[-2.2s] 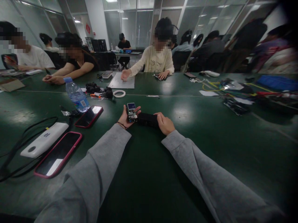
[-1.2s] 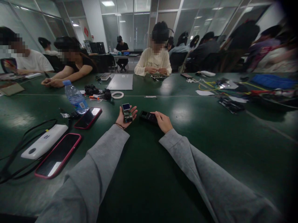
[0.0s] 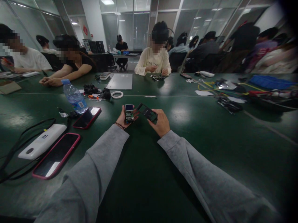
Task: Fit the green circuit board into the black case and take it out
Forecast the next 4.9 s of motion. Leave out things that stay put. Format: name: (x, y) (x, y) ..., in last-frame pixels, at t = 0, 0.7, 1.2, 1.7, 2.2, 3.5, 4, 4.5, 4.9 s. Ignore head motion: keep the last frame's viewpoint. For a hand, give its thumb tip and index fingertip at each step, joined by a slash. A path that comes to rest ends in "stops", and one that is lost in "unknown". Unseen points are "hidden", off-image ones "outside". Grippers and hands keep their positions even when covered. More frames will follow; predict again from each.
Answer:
green circuit board with small screen: (129, 113) (128, 113) (128, 113) (130, 113) (130, 114) (128, 113) (128, 113) (131, 113) (138, 114)
black case: (148, 113) (145, 115) (145, 115) (145, 115) (148, 116) hidden (250, 132) stops
right hand: (150, 119)/(152, 110) (144, 125)/(149, 110) (144, 124)/(148, 110) (147, 121)/(144, 112) (152, 116)/(152, 113) unknown

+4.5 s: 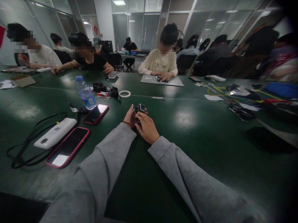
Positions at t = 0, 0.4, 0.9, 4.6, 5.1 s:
green circuit board with small screen: (140, 112) (148, 114) (156, 114) hidden hidden
left hand: (133, 105)/(144, 106) (135, 104)/(147, 104) (137, 106)/(149, 106) (139, 107)/(145, 106) (139, 107)/(145, 107)
right hand: (137, 124)/(136, 114) (145, 119)/(152, 108) (152, 116)/(158, 111) unknown

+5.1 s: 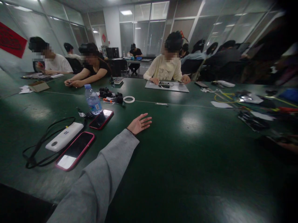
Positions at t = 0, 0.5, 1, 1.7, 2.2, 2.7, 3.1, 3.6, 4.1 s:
black case: hidden (238, 129) (153, 124) stops
left hand: (143, 115)/(148, 114) (143, 115)/(148, 114) (154, 128)/(153, 121) (152, 124)/(152, 120) stops

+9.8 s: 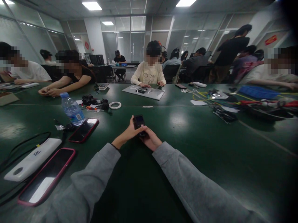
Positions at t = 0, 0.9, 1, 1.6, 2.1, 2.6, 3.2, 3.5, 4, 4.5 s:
black case: (140, 126) (140, 126) (141, 126) (140, 126) (137, 129) (139, 125) (140, 122) (139, 120) stops
right hand: (143, 126)/(142, 127) (142, 128)/(143, 126) (143, 127)/(142, 126) (143, 127)/(141, 127) (140, 131)/(138, 130) (140, 128)/(141, 127) (142, 124)/(143, 123) (141, 122)/(143, 121) stops

